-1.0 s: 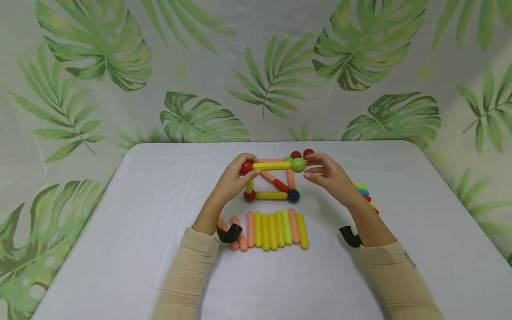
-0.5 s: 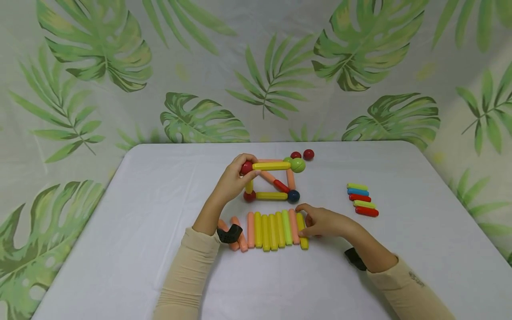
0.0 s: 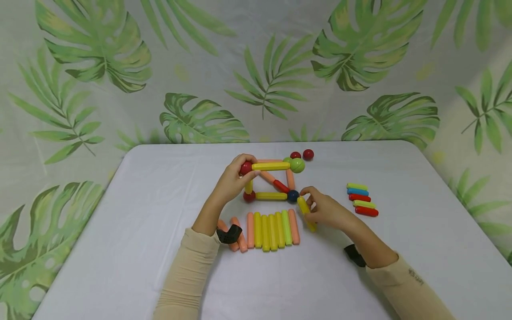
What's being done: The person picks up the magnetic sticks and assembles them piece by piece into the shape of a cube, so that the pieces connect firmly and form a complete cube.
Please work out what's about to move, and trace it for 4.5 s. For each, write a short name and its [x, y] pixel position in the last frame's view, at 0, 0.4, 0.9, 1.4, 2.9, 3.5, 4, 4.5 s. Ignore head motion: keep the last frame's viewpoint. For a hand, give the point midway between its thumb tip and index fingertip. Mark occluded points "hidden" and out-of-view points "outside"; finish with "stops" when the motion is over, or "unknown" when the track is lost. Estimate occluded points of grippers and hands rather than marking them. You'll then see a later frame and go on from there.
long yellow magnetic stick: [306, 213] [300, 185] [296, 183] [297, 184] [298, 180] stops
long lime green magnetic stick: hidden hidden [214, 219] [214, 219] [227, 225] [230, 189] [258, 191] [263, 190]
short red magnetic stick: [366, 212] [366, 212] [366, 212] [366, 212] [344, 204] [292, 197] [281, 194] [281, 193]
left hand: [261, 167] [262, 168] [255, 165] [255, 167] [236, 218] [231, 185] [256, 189] [262, 189]
right hand: [304, 205] [300, 180] [297, 179] [301, 171] [342, 205] [290, 199] [286, 195] [281, 195]

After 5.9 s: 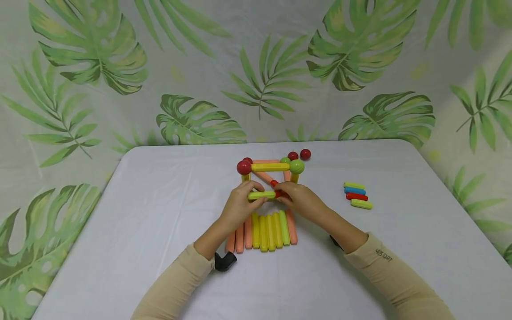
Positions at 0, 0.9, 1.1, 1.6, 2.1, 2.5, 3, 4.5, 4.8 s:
long yellow magnetic stick: [294, 179] [294, 179] [294, 179] [294, 179] [294, 179] [294, 179] [290, 186] [278, 192] [270, 187]
long lime green magnetic stick: [262, 195] [262, 190] [263, 183] [264, 182] [264, 181] [263, 180] [260, 175] hidden hidden
short red magnetic stick: [278, 194] [280, 190] [280, 189] [279, 189] [281, 188] [283, 189] [278, 188] [267, 184] [262, 180]
left hand: [268, 195] [250, 162] [251, 165] [253, 168] [252, 168] [251, 166] [247, 156] [283, 174] [273, 170]
right hand: [279, 196] [275, 194] [276, 190] [277, 190] [277, 187] [300, 171] [293, 171] [302, 169] [302, 178]

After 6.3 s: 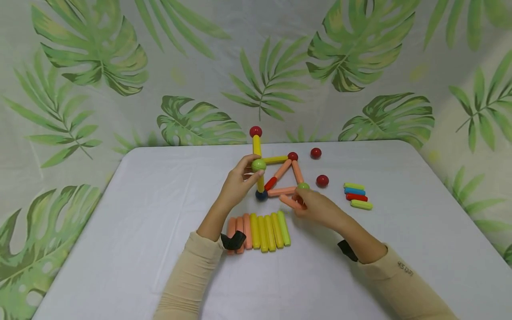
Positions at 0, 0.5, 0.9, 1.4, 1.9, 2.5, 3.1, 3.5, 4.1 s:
long pink magnetic stick: [292, 203] [284, 168] [283, 165] stops
red magnetic ball: [322, 180] [322, 180] [322, 180] [322, 180] [372, 221] [352, 196] [310, 161] stops
left hand: [265, 165] [266, 164] [269, 164] [276, 166] stops
right hand: [294, 205] [288, 170] [286, 165] [318, 173] [367, 213] [352, 194] [313, 160] [315, 177] [282, 223]

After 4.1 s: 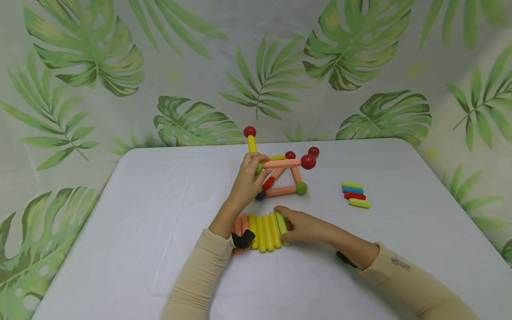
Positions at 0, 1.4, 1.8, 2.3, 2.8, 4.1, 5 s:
long lime green magnetic stick: [282, 227] [303, 178] [299, 184] [297, 183] [297, 182] [298, 177] [298, 177]
long pink magnetic stick: [229, 233] [229, 233] [229, 233] [229, 233] [229, 233] [239, 224] [256, 187]
short lime green magnetic stick: [359, 204] [359, 204] [359, 204] [359, 204] [359, 204] [331, 198] [286, 191]
left hand: [274, 166] [265, 162] [260, 164] [257, 164] [253, 166] [247, 217] [256, 186]
right hand: [280, 223] [305, 174] [300, 187] [297, 187] [300, 186] [330, 200] [286, 193]

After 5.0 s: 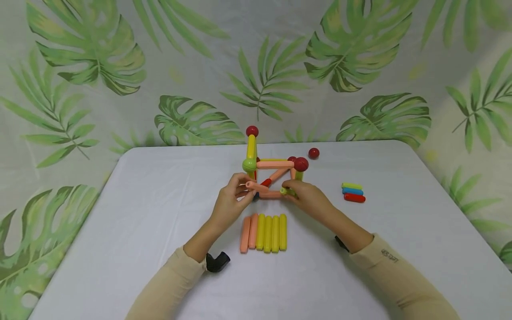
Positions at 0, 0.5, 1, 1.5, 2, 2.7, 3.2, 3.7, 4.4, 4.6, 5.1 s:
magnetic stick and ball cube frame: [274, 172] [274, 172] [274, 172] [275, 172] [275, 172] [268, 170] [264, 166] stops
long yellow magnetic stick: [251, 176] [251, 176] [251, 176] [251, 176] [251, 176] [247, 174] [242, 168] [241, 166] hidden hidden hidden
long lime green magnetic stick: hidden hidden hidden hidden hidden hidden [254, 148] [255, 147] [264, 140] [266, 141] [268, 143]
short red magnetic stick: hidden hidden hidden hidden hidden hidden [246, 170] [246, 169] [252, 150] stops
long pink magnetic stick: [275, 164] [275, 164] [275, 164] [275, 164] [275, 164] [268, 163] [260, 160] [256, 157] [243, 146] stops
red magnetic ball: [301, 164] [301, 164] [301, 164] [301, 164] [302, 162] [292, 169] [281, 169] [283, 169] [252, 165] [245, 165] [237, 165]
long lime green magnetic stick: [298, 176] [298, 176] [298, 176] [298, 176] [298, 176] [290, 185] [280, 186] [280, 187] [252, 184] [247, 183] [242, 185]
long pink magnetic stick: [257, 187] [270, 186] [270, 186] [269, 178] [270, 178] [261, 172] [253, 169] [249, 165] hidden hidden hidden
short lime green magnetic stick: [286, 191] [286, 191] [287, 191] [286, 187] [287, 189] [278, 188] [268, 187] [269, 189] hidden hidden hidden
left hand: [257, 186] [267, 185] [263, 183] [261, 169] [260, 165] [251, 156] [243, 147] [288, 172] [262, 166] [255, 164] [246, 164]
right hand: [286, 193] [285, 193] [283, 191] [279, 184] [295, 176] [294, 172] [295, 169] [301, 166] [294, 183] [292, 188] [287, 214]

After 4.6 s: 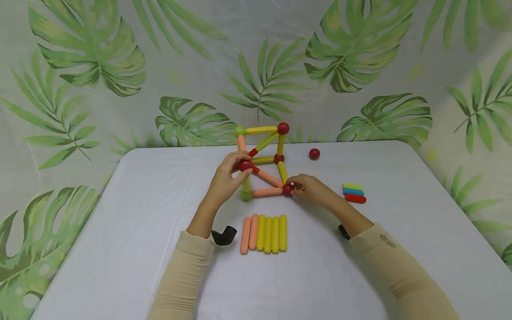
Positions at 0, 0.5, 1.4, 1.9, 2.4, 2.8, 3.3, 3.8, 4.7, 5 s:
long yellow magnetic stick: [283, 233] [283, 233] [270, 168] [264, 165] stops
red magnetic ball: [314, 154] [314, 154] [314, 154] [314, 154] [315, 154] [315, 154] [302, 160] [290, 164] stops
right hand: [292, 188] [287, 215] [276, 172] [277, 165] [299, 150] [314, 149] [313, 160] [290, 165] [293, 162] [295, 183]

